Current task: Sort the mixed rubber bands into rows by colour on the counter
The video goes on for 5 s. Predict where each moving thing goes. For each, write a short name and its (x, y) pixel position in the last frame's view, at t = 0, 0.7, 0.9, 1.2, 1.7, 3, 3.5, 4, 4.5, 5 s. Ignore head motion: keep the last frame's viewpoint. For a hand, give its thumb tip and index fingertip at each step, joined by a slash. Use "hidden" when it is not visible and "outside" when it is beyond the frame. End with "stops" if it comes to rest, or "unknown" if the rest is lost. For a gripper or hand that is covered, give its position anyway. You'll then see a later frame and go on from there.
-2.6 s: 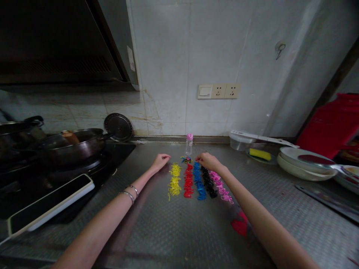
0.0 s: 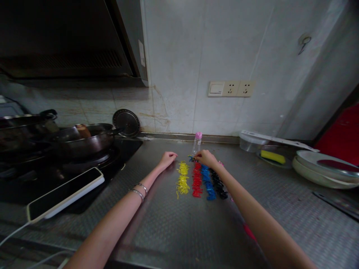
black rubber band: hidden hidden hidden hidden hidden (199, 158) (199, 157) (200, 156) (200, 155) (211, 159)
left hand: (175, 156)/(178, 156) (175, 156)/(178, 156) (177, 156)/(180, 155) (187, 155)/(187, 154) (187, 154)/(188, 155) (176, 153)/(177, 155) stops
right hand: (196, 158)/(195, 158) (190, 158)/(189, 159) (200, 152)/(199, 154) (204, 151)/(203, 153) (202, 157)/(202, 158) (200, 160)/(200, 160) (203, 158)/(201, 157) (203, 157)/(201, 156) (203, 156)/(200, 155) (215, 159)/(212, 158)

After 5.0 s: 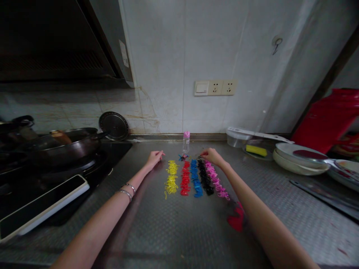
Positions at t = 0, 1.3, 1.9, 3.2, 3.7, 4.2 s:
yellow rubber band: hidden (189, 158) (176, 156) hidden hidden hidden
black rubber band: hidden hidden hidden (183, 158) (194, 155) (200, 157)
left hand: (163, 151)/(165, 155) (190, 158)/(189, 160) (175, 157)/(176, 158) (168, 156)/(169, 158) (168, 155)/(169, 158) (170, 157)/(171, 157)
right hand: (203, 156)/(200, 156) (206, 154)/(203, 154) (206, 156)/(203, 155) (185, 159)/(183, 160) (197, 155)/(195, 156) (202, 157)/(200, 157)

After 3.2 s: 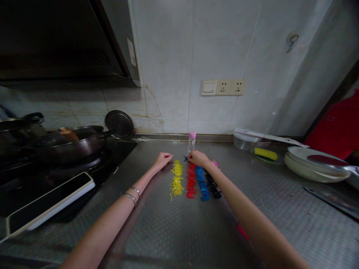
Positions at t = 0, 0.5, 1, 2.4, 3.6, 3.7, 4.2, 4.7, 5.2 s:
black rubber band: (188, 158) (200, 156) (206, 159) hidden hidden hidden hidden hidden hidden
left hand: (173, 156)/(174, 158) (173, 155)/(174, 158) (175, 158)/(176, 158) (215, 161)/(214, 161) (172, 147)/(173, 152) (172, 148)/(173, 152) (171, 148)/(173, 153) (174, 149)/(174, 153) (184, 159)/(184, 159)
right hand: (190, 160)/(188, 160) (203, 156)/(201, 157) (209, 158)/(206, 158) (221, 148)/(218, 148) (197, 158)/(196, 158) (195, 158)/(195, 158) (196, 156)/(195, 157) (202, 159)/(200, 159) (204, 155)/(201, 155)

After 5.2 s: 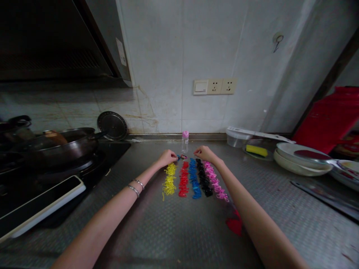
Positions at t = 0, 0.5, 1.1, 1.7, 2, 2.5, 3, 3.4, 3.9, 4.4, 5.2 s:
black rubber band: (178, 158) (178, 157) (198, 156) hidden hidden hidden hidden hidden hidden hidden hidden
black rubber band: hidden hidden hidden hidden hidden hidden (186, 156) (181, 156) (183, 155) (196, 157) hidden
left hand: (177, 159)/(177, 159) (177, 157)/(178, 157) (196, 157)/(198, 158) (188, 155)/(189, 156) (168, 150)/(168, 153) (166, 151)/(166, 155) (166, 151)/(166, 155) (165, 151)/(166, 155) (165, 151)/(166, 155) (165, 152)/(166, 156) (172, 155)/(174, 156)
right hand: (196, 154)/(194, 154) (200, 151)/(197, 151) (203, 149)/(201, 149) (204, 150)/(202, 149) (202, 155)/(197, 154) (201, 157)/(194, 156) (191, 157)/(188, 157) (183, 157)/(183, 157) (185, 155)/(184, 156) (198, 158)/(196, 158) (201, 153)/(198, 153)

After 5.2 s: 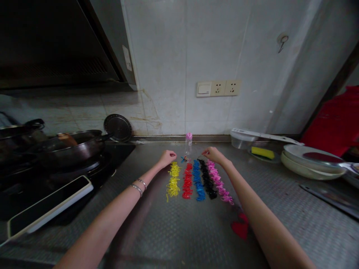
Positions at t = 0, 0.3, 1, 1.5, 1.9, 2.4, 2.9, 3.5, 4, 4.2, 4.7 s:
black rubber band: (183, 158) (185, 159) (194, 156) (203, 160) hidden hidden hidden hidden hidden hidden hidden
left hand: (176, 157)/(177, 157) (184, 160)/(186, 160) (192, 157)/(193, 157) (202, 158)/(201, 158) (192, 152)/(190, 157) (176, 151)/(176, 155) (173, 153)/(174, 156) (173, 153)/(174, 157) (176, 153)/(177, 155) (182, 157)/(183, 157) (182, 161)/(183, 162)
right hand: (205, 155)/(202, 155) (205, 155)/(202, 155) (208, 152)/(205, 152) (210, 151)/(207, 151) (209, 153)/(206, 152) (195, 158)/(193, 157) (192, 160)/(192, 160) (211, 155)/(211, 155) stops

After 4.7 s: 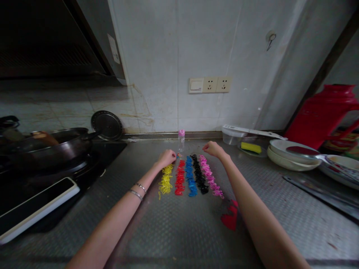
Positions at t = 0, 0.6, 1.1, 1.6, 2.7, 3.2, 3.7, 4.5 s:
blue rubber band: (176, 158) (186, 155) hidden hidden hidden hidden hidden hidden
pink rubber band: hidden hidden hidden (182, 156) (201, 153) (200, 154) hidden hidden
blue rubber band: hidden hidden hidden (174, 154) (174, 154) (174, 154) (173, 154) (186, 154)
left hand: (174, 158)/(176, 159) (185, 155)/(186, 156) (178, 151)/(179, 151) (165, 147)/(165, 151) (165, 149)/(166, 153) (166, 150)/(166, 153) (171, 155)/(173, 154) (185, 154)/(186, 154)
right hand: (205, 151)/(203, 150) (206, 150)/(203, 149) (201, 151)/(199, 151) (183, 156)/(183, 157) (201, 152)/(201, 153) (202, 154)/(201, 154) (202, 150)/(201, 150) (200, 148)/(199, 148)

